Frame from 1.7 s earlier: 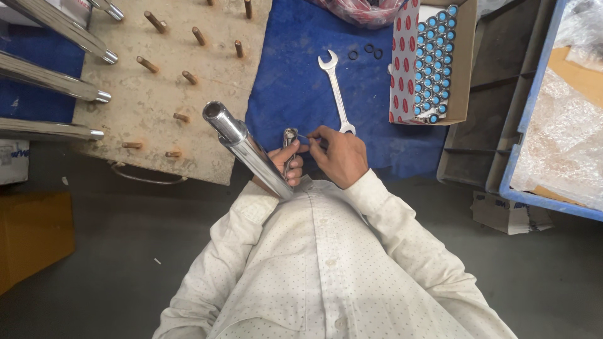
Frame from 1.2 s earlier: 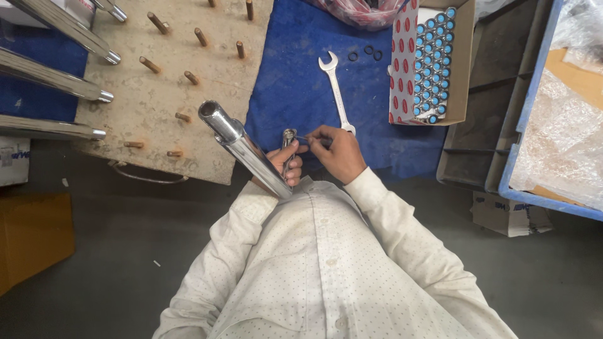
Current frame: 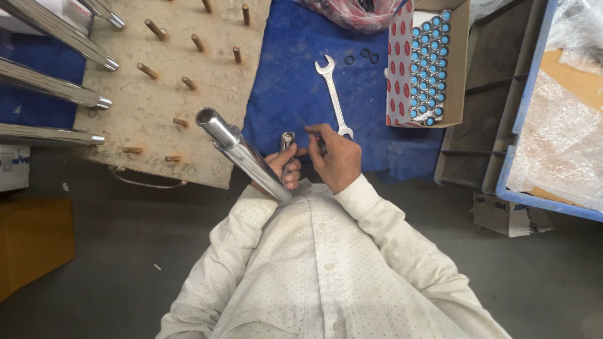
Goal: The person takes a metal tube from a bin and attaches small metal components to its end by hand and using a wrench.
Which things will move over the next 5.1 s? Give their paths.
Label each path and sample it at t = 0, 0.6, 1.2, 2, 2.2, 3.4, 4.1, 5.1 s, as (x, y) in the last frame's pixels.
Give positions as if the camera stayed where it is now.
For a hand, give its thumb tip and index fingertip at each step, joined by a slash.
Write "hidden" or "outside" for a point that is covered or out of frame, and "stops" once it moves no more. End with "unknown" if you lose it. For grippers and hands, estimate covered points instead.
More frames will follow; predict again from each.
chrome faucet tube with angled spout: (252, 163) (255, 160) (230, 235) (328, 144) (341, 174) (239, 231) (220, 220) (269, 245)
hex key with red and black T-handle: (316, 137) (328, 123) (359, 93) (359, 93) (359, 93) (359, 93) (356, 87) (361, 161)
left hand: (293, 145)/(303, 151) (292, 143)/(303, 149) (328, 172)/(335, 177) unknown
right hand: (309, 137)/(309, 130) (325, 126)/(323, 119) (347, 165)/(343, 132) (335, 151)/(329, 127) (355, 171)/(354, 137) (412, 200)/(398, 160) (353, 117)/(347, 101) (355, 167)/(358, 157)

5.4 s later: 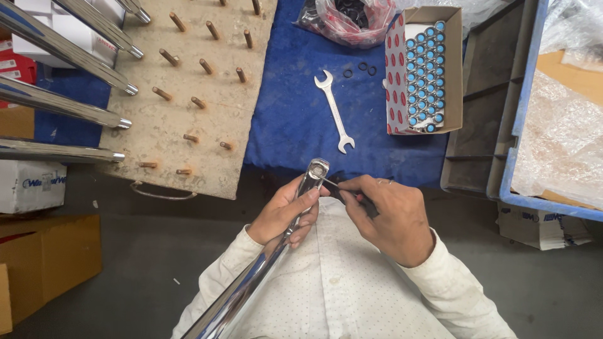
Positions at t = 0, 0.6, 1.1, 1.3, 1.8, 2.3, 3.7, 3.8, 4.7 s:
chrome faucet tube with angled spout: (256, 271) (256, 266) (265, 265) (264, 264) (262, 256) (272, 260) (292, 262) (291, 261) (271, 245)
hex key with red and black T-handle: (345, 189) (345, 180) (337, 188) (336, 184) (334, 178) (334, 181) (338, 172) (337, 176) (345, 167)
left hand: (315, 190)/(328, 194) (313, 185)/(327, 187) (315, 181)/(327, 184) (313, 181)/(325, 183) (309, 176)/(322, 178) (311, 177)/(322, 177) (312, 174)/(321, 175) (313, 175)/(322, 175) (313, 179)/(324, 182)
right hand: (344, 195)/(345, 186) (352, 188)/(351, 175) (334, 187)/(333, 176) (333, 185)/(331, 174) (336, 177)/(333, 165) (330, 180)/(327, 168) (338, 180)/(337, 165) (335, 180)/(334, 166) (346, 172)/(342, 163)

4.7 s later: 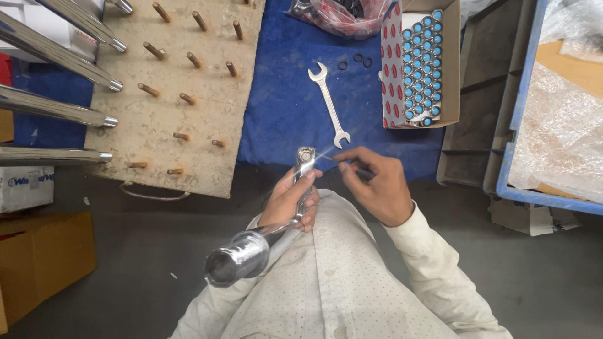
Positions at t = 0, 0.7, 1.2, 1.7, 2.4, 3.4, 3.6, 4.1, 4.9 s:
chrome faucet tube with angled spout: (269, 240) (257, 221) (266, 226) (256, 216) (268, 226) (282, 228) (283, 222) (287, 192) (361, 178)
hex key with red and black T-handle: (343, 160) (338, 163) (332, 165) (341, 159) (334, 167) (332, 169) (332, 169) (338, 162) (312, 161)
left hand: (310, 173)/(321, 175) (305, 171)/(316, 172) (307, 171)/(319, 174) (304, 170)/(316, 172) (307, 173)/(318, 175) (312, 173)/(322, 175) (309, 172)/(319, 172) (300, 173)/(313, 172) (309, 164)/(307, 167)
right hand: (344, 165)/(340, 156) (336, 165)/(332, 156) (329, 169)/(326, 158) (342, 167)/(342, 154) (330, 171)/(328, 159) (330, 172)/(329, 163) (330, 170)/(326, 160) (337, 166)/(335, 155) (307, 169)/(306, 159)

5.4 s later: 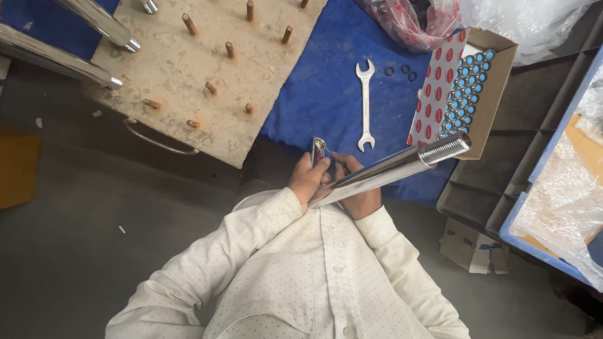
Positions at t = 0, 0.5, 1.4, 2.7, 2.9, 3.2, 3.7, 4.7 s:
chrome faucet tube with angled spout: (372, 177) (351, 174) (297, 177) (312, 181) (301, 188) (280, 205) (303, 225) (337, 237)
hex key with red and black T-handle: (337, 160) (353, 137) (404, 119) stops
left hand: (329, 160)/(326, 164) (325, 160)/(321, 164) (321, 158)/(324, 162) (324, 154)/(328, 159) (320, 155)/(324, 159) (321, 154)/(326, 158) (346, 161)/(347, 162) (355, 151)/(356, 154)
right hand: (336, 166)/(335, 155) (360, 146)/(359, 140) (426, 28)/(423, 11) (332, 139)/(334, 129) (325, 138)/(331, 132) (331, 137)/(331, 128) (357, 140)/(346, 128) (363, 132)/(348, 117)

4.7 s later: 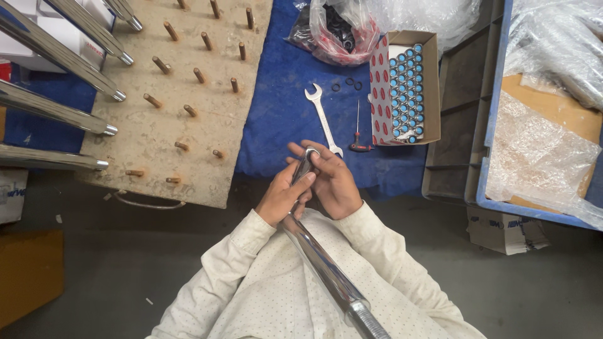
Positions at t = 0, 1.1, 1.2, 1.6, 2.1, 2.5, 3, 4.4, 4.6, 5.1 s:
chrome faucet tube with angled spout: (316, 256) (294, 254) (292, 254) (282, 246) (257, 229) (244, 199) (254, 204) (269, 201) (271, 203) (277, 205)
small chrome aerator with blue insert: hidden hidden hidden hidden hidden hidden (360, 93) (293, 153) (281, 159) hidden
left hand: (312, 173)/(316, 174) (310, 176)/(317, 173) (309, 176)/(316, 172) (307, 178)/(315, 177) (289, 171)/(298, 171) (277, 170)/(286, 171) (280, 172)/(287, 174) (278, 172)/(288, 178) stops
right hand: (315, 153)/(301, 142) (312, 160)/(302, 150) (310, 159)/(301, 150) (308, 156)/(297, 151) (425, 32)/(421, 22) (387, 42)/(390, 37) (343, 114)/(340, 110) (290, 157)/(286, 152) (288, 160)/(274, 155) (291, 164)/(271, 160)

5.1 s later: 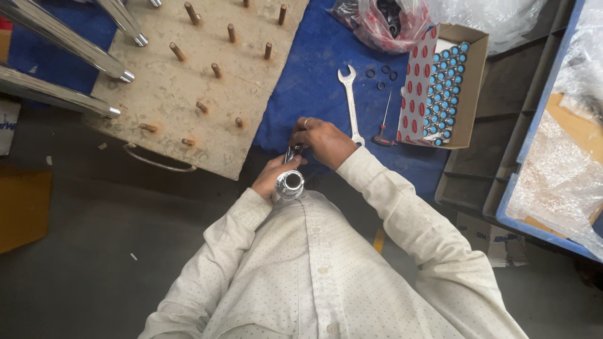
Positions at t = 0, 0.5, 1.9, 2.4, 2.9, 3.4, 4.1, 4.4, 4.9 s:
chrome faucet tube with angled spout: (287, 186) (289, 193) (287, 197) (292, 201) (293, 189) (293, 197) (302, 185) (302, 193) (306, 194)
left hand: (298, 156)/(304, 162) (299, 158)/(305, 162) (299, 161)/(305, 164) (298, 163)/(300, 164) (299, 163)/(303, 161) (297, 165)/(299, 167) (295, 175)/(304, 171) (298, 178)/(307, 174) (292, 162)/(296, 161)
right hand: (310, 147)/(291, 140) (303, 150)/(301, 140) (302, 152)/(300, 139) (287, 148)/(303, 153) (295, 152)/(301, 141) (296, 166)/(296, 152) (297, 165)/(312, 164) (295, 165)/(312, 151) (286, 143)/(303, 146)

